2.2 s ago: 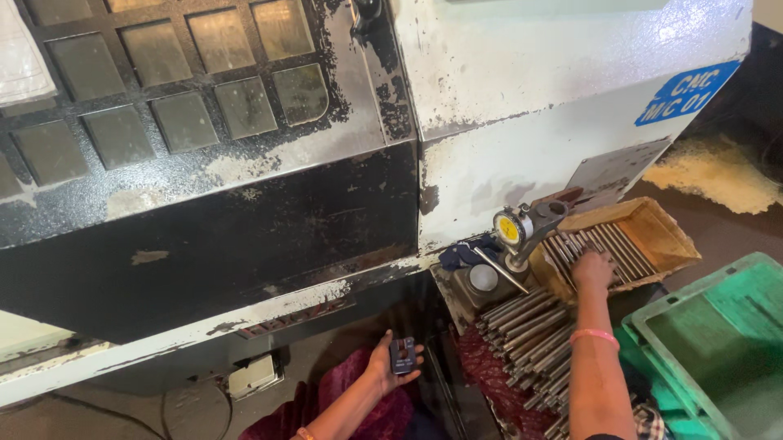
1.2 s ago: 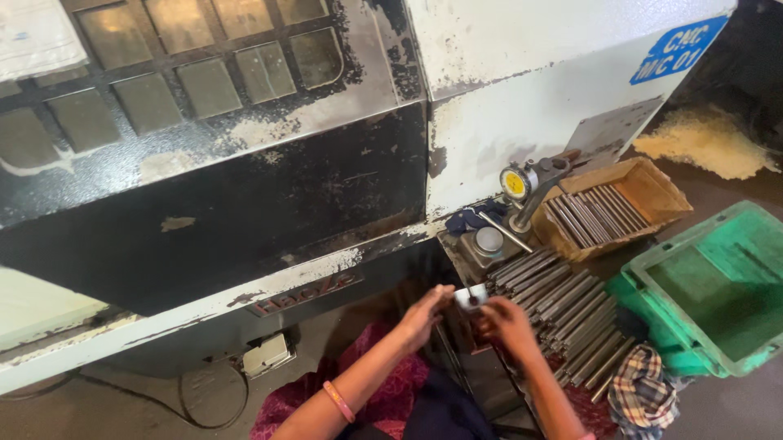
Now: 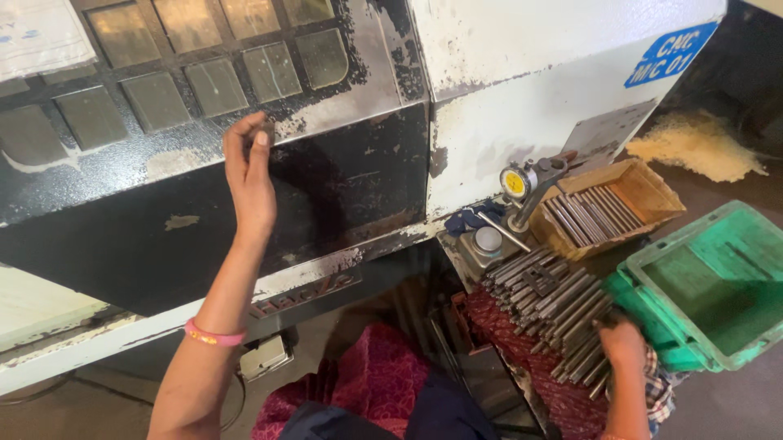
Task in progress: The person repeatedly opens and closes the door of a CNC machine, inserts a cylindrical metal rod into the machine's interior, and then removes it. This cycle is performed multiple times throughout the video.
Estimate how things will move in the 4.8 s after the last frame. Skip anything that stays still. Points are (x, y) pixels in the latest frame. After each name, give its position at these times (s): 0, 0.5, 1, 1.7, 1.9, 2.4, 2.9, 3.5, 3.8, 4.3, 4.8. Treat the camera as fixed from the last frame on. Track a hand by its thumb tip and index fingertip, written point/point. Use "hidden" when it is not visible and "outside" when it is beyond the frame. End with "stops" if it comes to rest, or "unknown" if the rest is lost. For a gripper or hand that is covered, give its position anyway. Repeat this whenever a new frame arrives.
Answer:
cylindrical steel rod: (601, 384) (601, 384) (601, 384) (606, 380) (603, 388) (603, 375) (608, 362) (616, 345) (606, 341) (499, 188) (452, 24)
left hand: (262, 135)/(264, 119) (271, 111)/(247, 82) (276, 118)/(251, 86) (277, 118)/(256, 86) (278, 121)/(256, 87) (278, 127)/(256, 91) (270, 131)/(246, 93) (278, 136)/(258, 99) (249, 119)/(221, 82) (236, 108)/(190, 68) (240, 106)/(194, 65)
right hand: (591, 315)/(607, 305) (592, 341)/(629, 332) (606, 348)/(630, 331) (604, 363)/(632, 321) (603, 358)/(629, 326) (614, 344)/(628, 326) (623, 344)/(653, 312) (603, 354)/(616, 344) (598, 348)/(602, 333) (480, 187)/(478, 176) (428, 13)/(436, 21)

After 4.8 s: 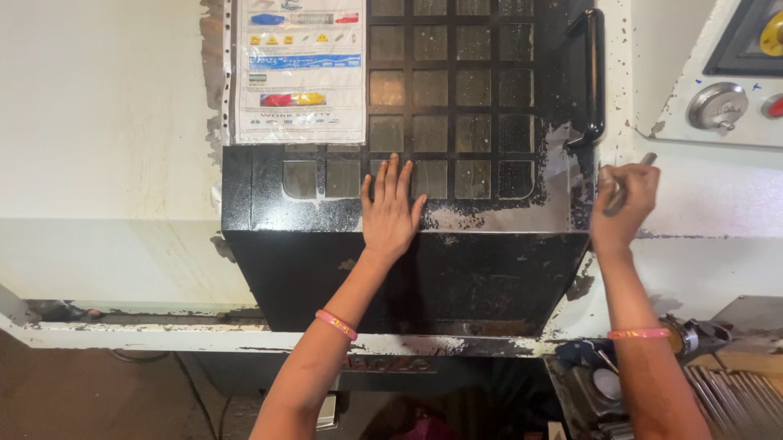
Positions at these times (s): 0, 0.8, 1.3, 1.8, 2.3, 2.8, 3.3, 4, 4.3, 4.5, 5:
cylindrical steel rod: (628, 186) (612, 182) (618, 186) (621, 183) (617, 184) (620, 185) stops
left hand: (424, 196)/(406, 161) (439, 198)/(416, 163) (590, 138)/(574, 97) (588, 141)/(575, 117) (588, 139)/(574, 116) (590, 142)/(576, 118) (596, 146)/(579, 122) (596, 147)/(578, 123) (606, 139)/(577, 119) (607, 134)/(574, 115) (607, 134)/(573, 111)
right hand: (604, 170)/(609, 177) (578, 179)/(587, 177) (588, 181)/(594, 178) (591, 175)/(597, 175) (590, 174)/(597, 175) (593, 174)/(600, 175) (596, 178)/(603, 176) (597, 178)/(604, 178) (597, 179)/(605, 177) (597, 177)/(607, 176) (599, 176)/(612, 169)

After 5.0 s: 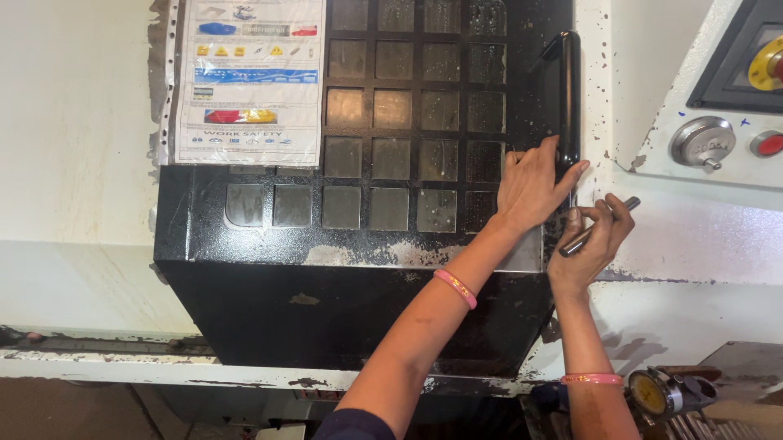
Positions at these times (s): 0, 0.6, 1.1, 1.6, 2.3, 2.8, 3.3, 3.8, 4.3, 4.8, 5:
black sliding machine door with grid window: (365, 208) (365, 208) (365, 208) (373, 206) (338, 206) (314, 202) (299, 205) (298, 203) (295, 202) (287, 222) (290, 224)
cylindrical steel rod: (599, 226) (600, 223) (600, 225) (615, 237) (585, 404) (578, 414) (588, 394) (543, 275) (463, 170) (436, 163) (443, 159)
left hand: (587, 165)/(552, 137) (578, 177)/(557, 145) (575, 182)/(557, 148) (571, 186)/(558, 158) (530, 181)/(520, 157) (514, 173)/(484, 147) (486, 170)/(467, 146) (456, 175)/(441, 148) (442, 190)/(430, 183) (445, 208)/(436, 198) (448, 210)/(441, 198)
right hand: (577, 210)/(591, 202) (576, 207)/(587, 204) (577, 207)/(591, 202) (593, 222)/(604, 219) (572, 376)/(566, 366) (564, 392)/(547, 397) (570, 375)/(560, 367) (525, 268)/(510, 272) (455, 153)/(449, 161) (442, 139)/(440, 145) (456, 143)/(450, 146)

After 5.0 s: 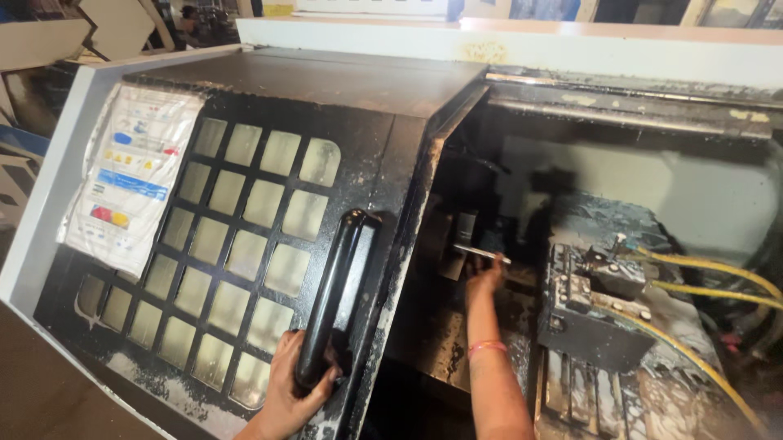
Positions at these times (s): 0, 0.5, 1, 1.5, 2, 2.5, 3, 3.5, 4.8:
black sliding machine door with grid window: (226, 318) (223, 304) (242, 281) (245, 293) (260, 292) (264, 296) (260, 296) (250, 299) (238, 308)
cylindrical steel rod: (480, 264) (500, 257) (472, 252) (474, 260) (476, 267) (475, 271) (476, 270) (476, 264) (470, 251)
cylindrical steel rod: (481, 253) (487, 276) (491, 275) (477, 295) (483, 300) (485, 303) (482, 305) (479, 298) (499, 268)
left hand: (335, 373)/(331, 354) (324, 370)/(321, 353) (327, 369)/(322, 353) (330, 369)/(326, 350) (330, 366)/(329, 342) (329, 372)/(325, 351) (326, 376)/(325, 357) (329, 371)/(326, 345) (337, 388)/(326, 373)
right hand: (505, 248)/(500, 248) (535, 250)/(504, 250) (504, 249)/(508, 254) (463, 274)/(505, 256) (458, 289)/(512, 262) (464, 290)/(514, 262) (459, 293)/(512, 269) (454, 288)/(504, 262) (480, 262)/(493, 263)

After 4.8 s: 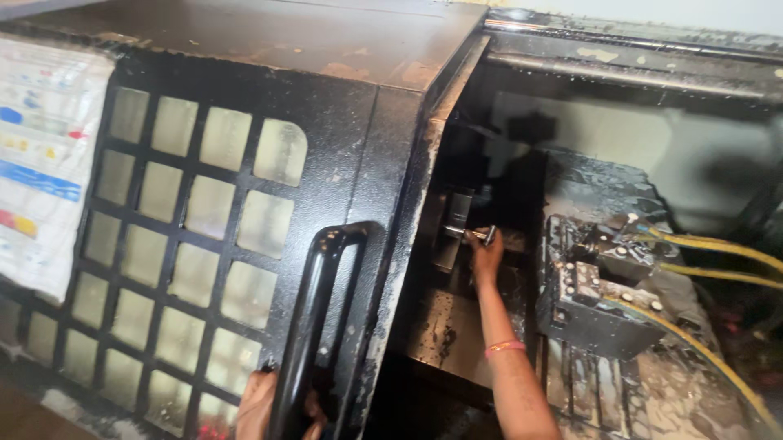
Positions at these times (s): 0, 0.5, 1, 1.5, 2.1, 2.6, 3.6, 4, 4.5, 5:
black sliding machine door with grid window: (196, 318) (181, 324) (160, 318) (190, 323) (194, 340) (223, 375) outside stops
cylindrical steel rod: (465, 232) (468, 257) (468, 257) (468, 257) hidden hidden hidden hidden hidden hidden
cylindrical steel rod: (488, 238) (486, 285) (597, 411) outside outside outside outside outside outside outside
left hand: (327, 413)/(312, 398) (334, 400)/(329, 387) (326, 357)/(315, 339) (367, 364)/(325, 315) (406, 417)/(386, 344) outside/(459, 389) outside outside outside outside
right hand: (466, 231)/(479, 231) (474, 262)/(484, 260) (579, 368)/(576, 367) outside outside outside outside outside outside outside

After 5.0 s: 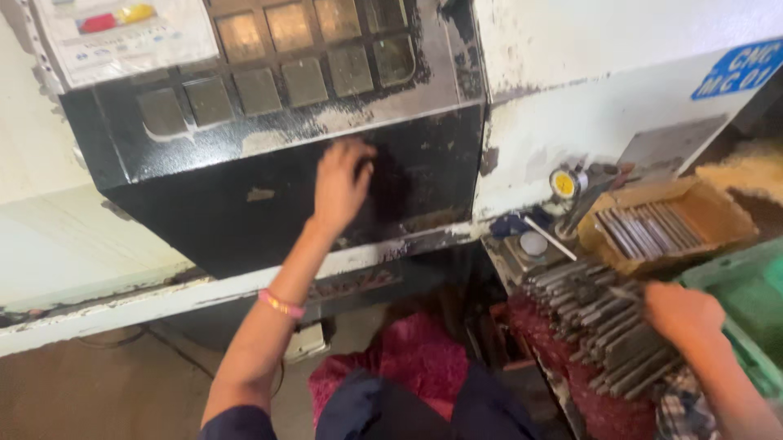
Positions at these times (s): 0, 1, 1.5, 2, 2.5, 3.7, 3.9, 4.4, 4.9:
cylindrical steel rod: (633, 295) (514, 253) (535, 233) (595, 237) (537, 223) (543, 219) stops
left hand: (369, 166)/(370, 151) (353, 130)/(331, 91) stops
right hand: (645, 301)/(642, 290) (515, 254)/(502, 240) (520, 240)/(517, 227) (587, 234)/(601, 222) (526, 228)/(532, 214) (534, 230)/(542, 215) stops

